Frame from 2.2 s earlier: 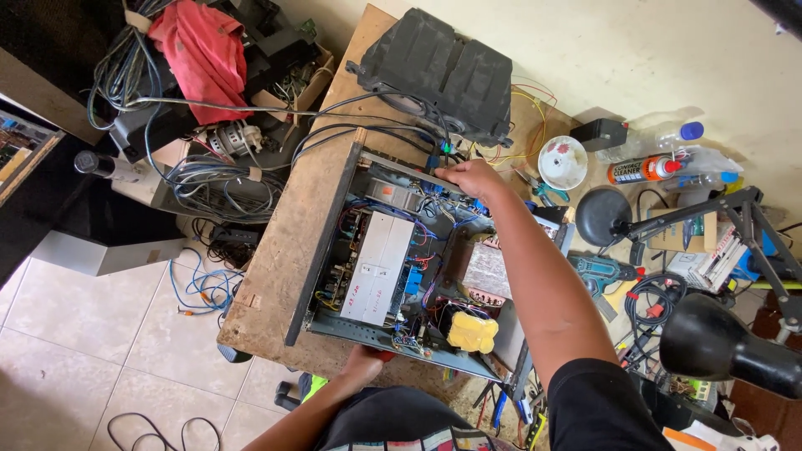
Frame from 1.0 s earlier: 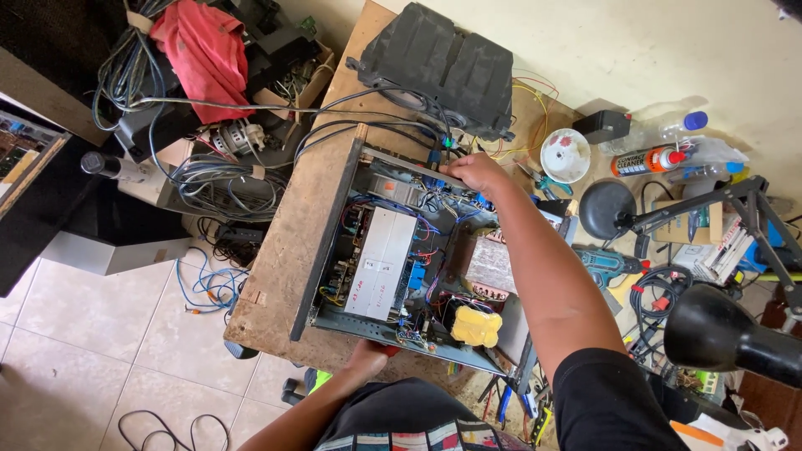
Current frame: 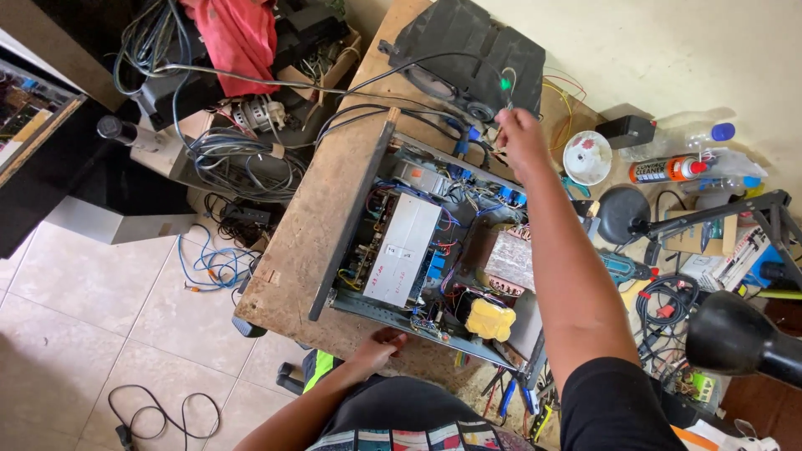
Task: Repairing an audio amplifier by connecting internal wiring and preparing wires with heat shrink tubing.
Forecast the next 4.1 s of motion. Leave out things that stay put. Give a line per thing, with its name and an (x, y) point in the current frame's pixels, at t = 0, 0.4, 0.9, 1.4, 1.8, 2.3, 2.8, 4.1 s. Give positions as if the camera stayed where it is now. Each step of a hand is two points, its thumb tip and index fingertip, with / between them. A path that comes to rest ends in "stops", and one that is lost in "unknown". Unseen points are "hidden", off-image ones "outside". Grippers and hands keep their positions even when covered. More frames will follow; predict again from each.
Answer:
black audio cable with green ties and gold jack plug: (505, 84) (372, 165) outside (399, 386) (413, 361) (415, 326) (409, 323) (417, 365)
black cylindrical plug sleeve: hidden hidden hidden hidden hidden (529, 389) (541, 370) (451, 382)
left hand: (405, 337)/(406, 339) (344, 351)/(345, 354) (269, 393)/(308, 370) (397, 400)/(401, 373) (410, 370)/(409, 359) (404, 330)/(407, 328) (399, 341)/(406, 330) (417, 369)/(418, 363)
right hand: (502, 114)/(494, 122) (402, 230)/(412, 241) outside (424, 382)/(421, 375) (430, 360)/(431, 353) (438, 353)/(437, 348) (537, 368)/(540, 364) (453, 380)/(460, 370)

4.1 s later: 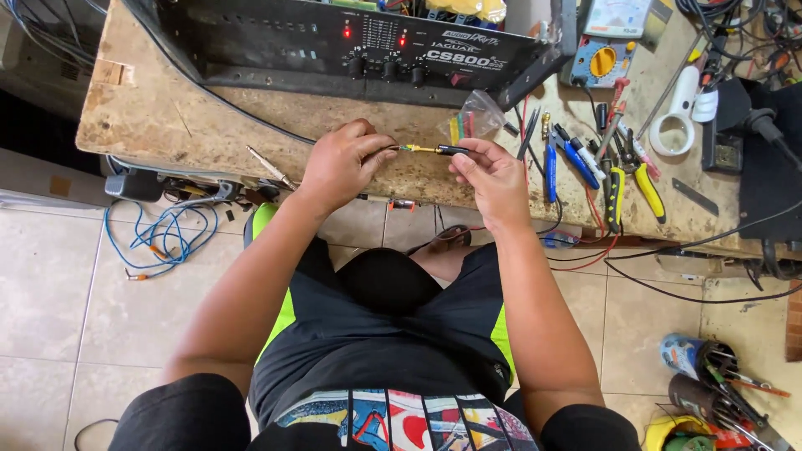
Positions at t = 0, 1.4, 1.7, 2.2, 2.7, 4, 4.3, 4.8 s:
black audio cable with green ties and gold jack plug: (391, 148) (378, 150) (378, 150) (377, 153) stops
black cylindrical plug sleeve: (452, 150) (426, 152) stops
right hand: (457, 158)/(463, 143) (432, 163)/(440, 146) (426, 160)/(432, 146) (426, 159)/(433, 144) (428, 158)/(433, 145) (432, 152)/(433, 144) (427, 162)/(435, 142) (437, 155)/(438, 143)

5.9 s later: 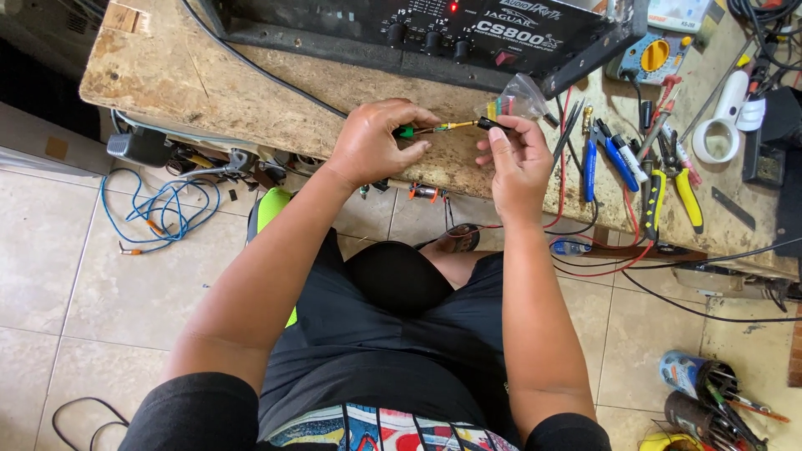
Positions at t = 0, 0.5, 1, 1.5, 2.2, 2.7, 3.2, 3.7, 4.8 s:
black cylindrical plug sleeve: (491, 125) (477, 129) (464, 130) stops
left hand: (427, 143)/(437, 123) (421, 141)/(425, 129) (424, 144)/(426, 135) (424, 139)/(431, 140) (430, 146)/(435, 138) (428, 132)/(428, 127) (422, 135)/(422, 137) (423, 138)/(423, 140) (421, 134)/(423, 145)
right hand: (496, 132)/(497, 122) (475, 141)/(479, 125) (450, 147)/(458, 132) (449, 145)/(453, 133) (451, 142)/(457, 133) (488, 138)/(499, 121) (453, 145)/(468, 123) (449, 144)/(455, 131) (449, 149)/(454, 140)

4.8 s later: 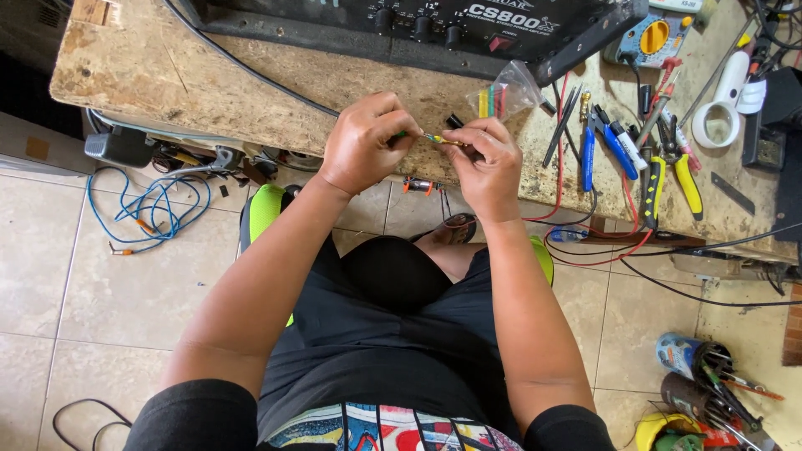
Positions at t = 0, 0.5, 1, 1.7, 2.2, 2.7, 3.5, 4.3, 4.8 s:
left hand: (412, 126)/(413, 137) (422, 137)/(423, 123) (419, 136)/(426, 129) (418, 136)/(427, 131) (424, 132)/(428, 131) (423, 137)/(424, 131) (424, 139)/(419, 133) (421, 143)/(412, 134) (419, 144)/(410, 143)
right hand: (441, 140)/(446, 131) (442, 135)/(451, 129) (440, 139)/(447, 136) (438, 140)/(446, 133) (442, 134)/(448, 124) (442, 134)/(446, 118) (442, 139)/(436, 142) (430, 139)/(432, 136) (429, 143)/(431, 143)

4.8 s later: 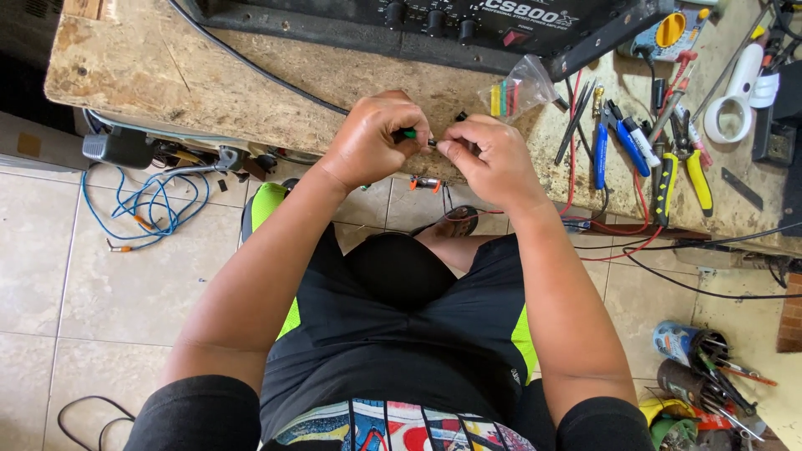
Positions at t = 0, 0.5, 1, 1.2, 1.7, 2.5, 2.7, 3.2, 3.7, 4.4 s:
left hand: (431, 143)/(422, 143) (436, 137)/(440, 120) (440, 140)/(439, 132) (440, 140)/(446, 109) (432, 141)/(419, 121) (437, 135)/(434, 131) (437, 136)/(434, 131) (437, 137)/(432, 124) (434, 129)/(438, 120) (437, 141)/(437, 113)
right hand: (442, 142)/(443, 142) (449, 145)/(458, 129) (451, 142)/(460, 130) (451, 142)/(460, 129) (447, 138)/(443, 127) (447, 133)/(447, 141) (448, 128)/(450, 137) (460, 144)/(459, 137) (451, 149)/(457, 133) (447, 152)/(454, 137)

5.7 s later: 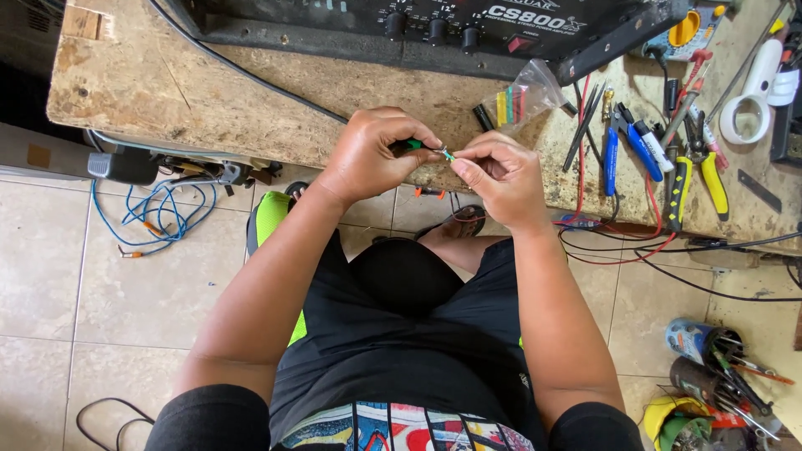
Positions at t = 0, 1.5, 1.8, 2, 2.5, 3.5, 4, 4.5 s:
right hand: (455, 160)/(458, 155) (458, 160)/(457, 149) (459, 160)/(460, 145) (458, 160)/(460, 146) (462, 152)/(470, 133) (459, 150)/(472, 130) (455, 155)/(468, 135) (456, 156)/(466, 138)

